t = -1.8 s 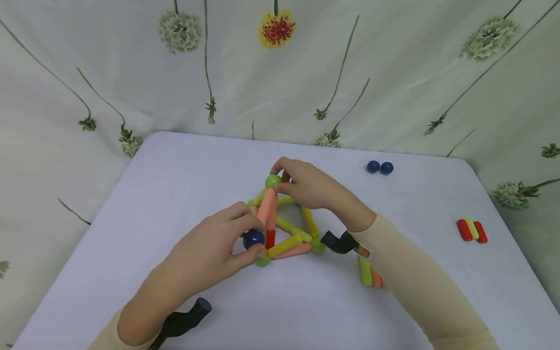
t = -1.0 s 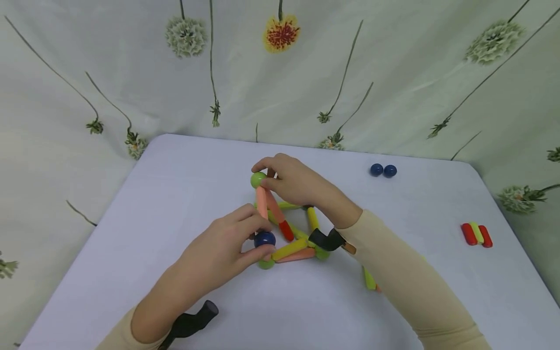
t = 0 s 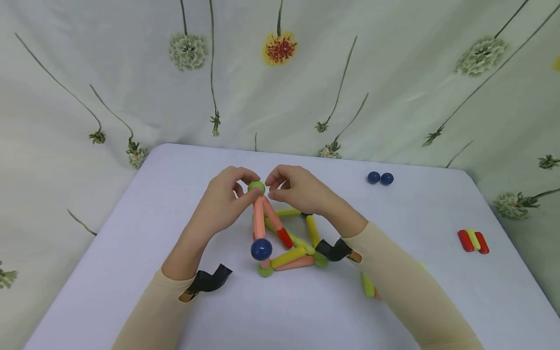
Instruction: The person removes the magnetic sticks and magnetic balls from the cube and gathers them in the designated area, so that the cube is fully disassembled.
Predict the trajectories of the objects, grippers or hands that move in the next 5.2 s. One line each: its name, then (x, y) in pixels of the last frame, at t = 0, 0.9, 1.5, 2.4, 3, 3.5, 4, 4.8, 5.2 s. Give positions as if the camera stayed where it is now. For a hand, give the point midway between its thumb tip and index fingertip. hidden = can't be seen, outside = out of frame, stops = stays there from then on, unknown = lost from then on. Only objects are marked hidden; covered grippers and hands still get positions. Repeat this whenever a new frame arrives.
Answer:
short red magnetic stick: (284, 238) (297, 238) (310, 236) (441, 224) hidden hidden (488, 239) stops
long pink magnetic stick: (272, 215) (272, 215) (272, 215) (272, 215) (272, 215) (272, 215) (272, 215) (283, 213) (303, 210)
right hand: (258, 191) (277, 230) (288, 228) (422, 216) unknown

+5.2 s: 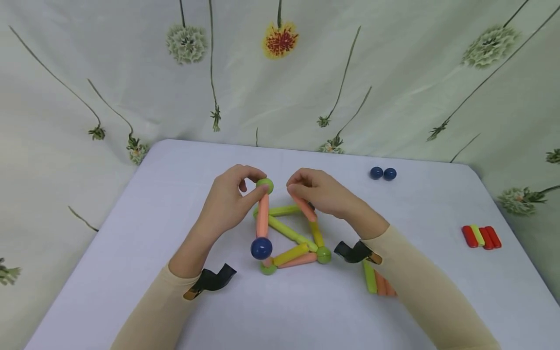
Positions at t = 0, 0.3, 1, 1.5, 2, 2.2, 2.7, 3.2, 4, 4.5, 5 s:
long pink magnetic stick: (304, 207) (357, 210) (454, 269) (429, 279) (415, 280) stops
long yellow magnetic stick: (291, 254) (291, 254) (291, 254) (291, 254) (291, 254) (291, 254) (284, 257) (285, 263) (373, 253) (422, 273) (422, 276)
right hand: (280, 188) (333, 192) (426, 246) (404, 256) (378, 246) (316, 249) (271, 259) (275, 265) (360, 250) (409, 263) (300, 257)

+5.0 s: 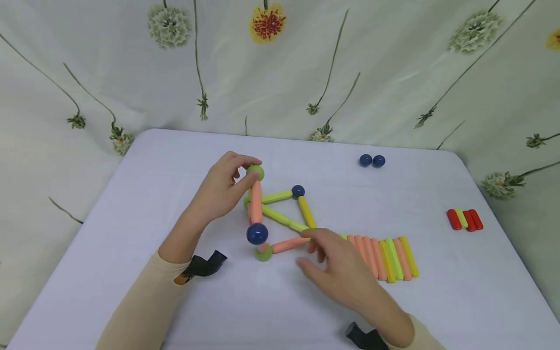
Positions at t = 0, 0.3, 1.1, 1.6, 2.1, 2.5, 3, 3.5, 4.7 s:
magnetic stick-and-ball cube frame: (278, 215) (275, 215) (273, 216) (271, 216) (270, 217) (254, 226) (263, 238) (264, 236) (263, 232)
dark blue magnetic ball: (257, 233) (257, 233) (274, 231) (271, 233) (268, 235) (272, 239) (304, 233) stops
long pink magnetic stick: (262, 248) (262, 248) (267, 245) hidden hidden hidden (298, 249) hidden hidden
short red magnetic stick: hidden hidden (258, 223) (256, 225) (254, 227) (252, 241) (282, 246) (288, 241) (288, 241)
left hand: (249, 171) (244, 171) (240, 173) (234, 192) (235, 205) (213, 228) (220, 257) (228, 242) (224, 238)
right hand: (290, 245) (241, 235) (259, 234) unknown

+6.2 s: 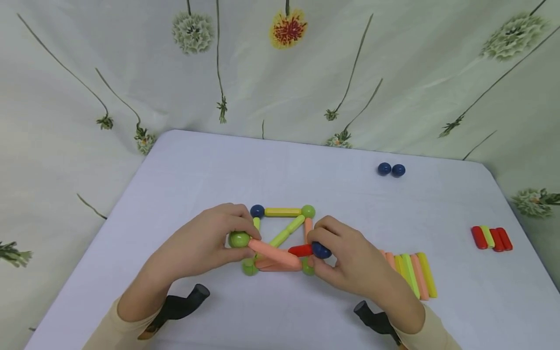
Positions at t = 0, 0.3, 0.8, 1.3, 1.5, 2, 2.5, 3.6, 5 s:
dark blue magnetic ball: (321, 250) (321, 250) (330, 246) (345, 247) (354, 250) hidden hidden (367, 248) (446, 226)
long pink magnetic stick: hidden hidden (316, 259) (325, 258) (332, 256) (335, 261) (331, 266) (321, 263) (416, 210)
right hand: (299, 251) (298, 252) (303, 254) (322, 253) (328, 256) (333, 259) (325, 266) (308, 266) (408, 216)

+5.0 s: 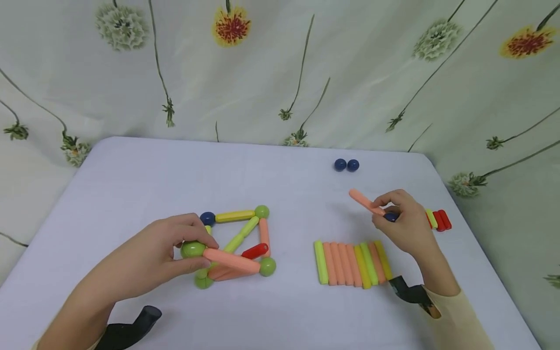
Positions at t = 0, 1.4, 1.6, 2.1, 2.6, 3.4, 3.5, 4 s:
dark blue magnetic ball: (392, 216) (369, 169) (365, 166) stops
long pink magnetic stick: (367, 203) hidden hidden hidden hidden (399, 248) (400, 257) (393, 260)
right hand: (361, 209) (359, 167) (355, 165) (354, 165) (361, 164) (378, 235) (379, 241) (375, 245)

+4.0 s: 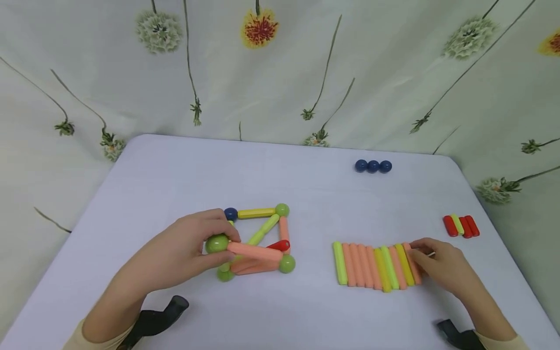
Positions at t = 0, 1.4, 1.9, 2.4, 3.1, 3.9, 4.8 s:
short red magnetic stick: (279, 246) (275, 255) (294, 250) (394, 214) (494, 217) hidden (477, 232)
left hand: (225, 253) (226, 245) (226, 245) (228, 243) (232, 244) (227, 245) (224, 248)
right hand: (397, 248) (244, 252) (268, 253) (377, 210) (478, 216) (467, 215) (292, 217)

